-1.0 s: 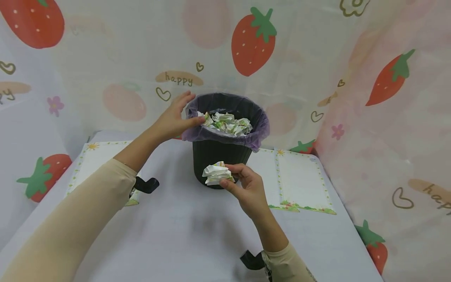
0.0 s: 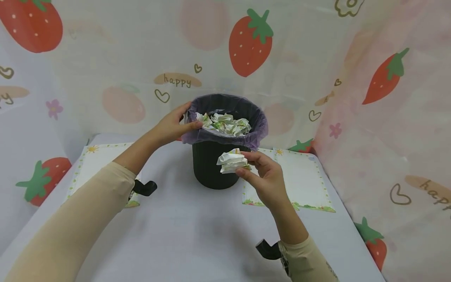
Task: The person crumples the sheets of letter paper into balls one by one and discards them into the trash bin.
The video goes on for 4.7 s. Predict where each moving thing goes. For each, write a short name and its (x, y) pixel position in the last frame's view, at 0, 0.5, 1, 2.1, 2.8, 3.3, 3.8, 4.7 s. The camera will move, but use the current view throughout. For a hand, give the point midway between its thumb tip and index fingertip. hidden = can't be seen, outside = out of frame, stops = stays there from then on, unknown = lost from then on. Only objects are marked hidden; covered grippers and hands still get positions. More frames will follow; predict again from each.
crumpled letter paper ball: (233, 161) (251, 127) (248, 92) (229, 70) (219, 106) stops
right hand: (235, 163) (252, 130) (249, 96) (231, 74) (224, 79) (225, 84) (231, 109) (203, 151)

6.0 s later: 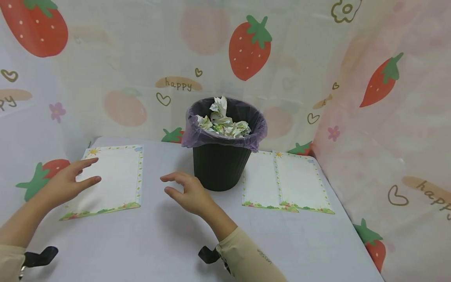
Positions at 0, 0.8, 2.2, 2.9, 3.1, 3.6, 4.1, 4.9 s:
letter paper with decorated border: (109, 179) (108, 178) (137, 193) (139, 199) (139, 201) (139, 206) stops
left hand: (107, 168) (99, 186) (123, 198) (122, 203) (121, 204) stops
right hand: (165, 182) (156, 185) (167, 196) (169, 195) (170, 192) (172, 185) (171, 185) (171, 178)

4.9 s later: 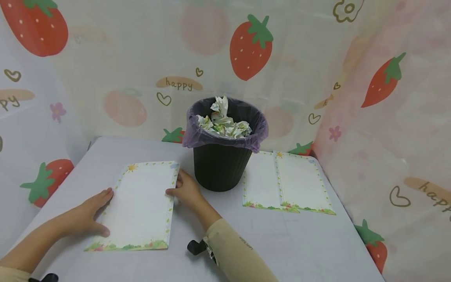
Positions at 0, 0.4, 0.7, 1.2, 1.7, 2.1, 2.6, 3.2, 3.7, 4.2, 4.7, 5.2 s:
letter paper with decorated border: (140, 205) (141, 205) (141, 204) (140, 195) (136, 185) (141, 179) (164, 170) (201, 167) (214, 171) (220, 178) (214, 177) (211, 182)
left hand: (118, 207) (119, 206) (119, 205) (118, 192) (109, 184) (110, 180) (128, 173) (160, 166) (180, 163) (203, 175) (205, 174) (201, 173)
right hand: (172, 178) (170, 185) (171, 186) (171, 180) (170, 174) (178, 171) (201, 169) (234, 168) (242, 167) (238, 169) (232, 169) (214, 186)

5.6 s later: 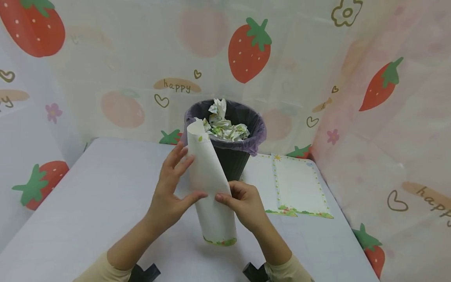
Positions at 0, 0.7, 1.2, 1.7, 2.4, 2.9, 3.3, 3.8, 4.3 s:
letter paper with decorated border: (211, 186) (209, 199) (210, 201) (214, 204) (225, 213) (225, 209) (224, 209) (216, 204) (220, 203)
left hand: (199, 173) (205, 185) (206, 191) (207, 195) (215, 204) (215, 199) (214, 197) (209, 191) (215, 185)
right hand: (214, 191) (210, 202) (212, 192) (212, 195) (220, 195) (223, 188) (222, 187) (220, 193) (218, 195)

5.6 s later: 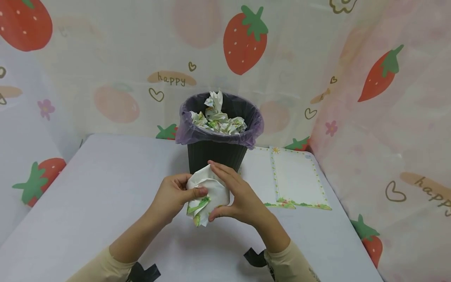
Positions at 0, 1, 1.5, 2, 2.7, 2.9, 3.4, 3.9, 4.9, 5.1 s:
letter paper with decorated border: (208, 193) (216, 190) (220, 187) (217, 194) (206, 188) (207, 189) (215, 183) (207, 181) (212, 180) (214, 181)
right hand: (208, 190) (213, 184) (217, 173) (212, 182) (208, 193) (208, 193) (213, 182) (210, 181) (214, 180) (216, 181)

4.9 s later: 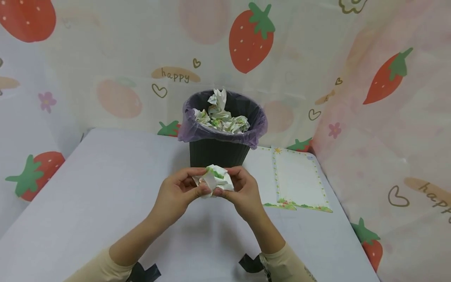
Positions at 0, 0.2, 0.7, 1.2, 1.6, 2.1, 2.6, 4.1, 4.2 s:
letter paper with decorated border: (214, 179) (216, 180) (212, 176) (205, 184) (209, 195) (217, 180) (213, 181) (217, 184) (216, 184)
left hand: (207, 178) (209, 181) (206, 179) (200, 184) (205, 185) (212, 179) (212, 179) (216, 184) (215, 182)
right hand: (216, 180) (218, 181) (214, 181) (212, 184) (207, 195) (216, 182) (214, 185) (219, 181) (217, 180)

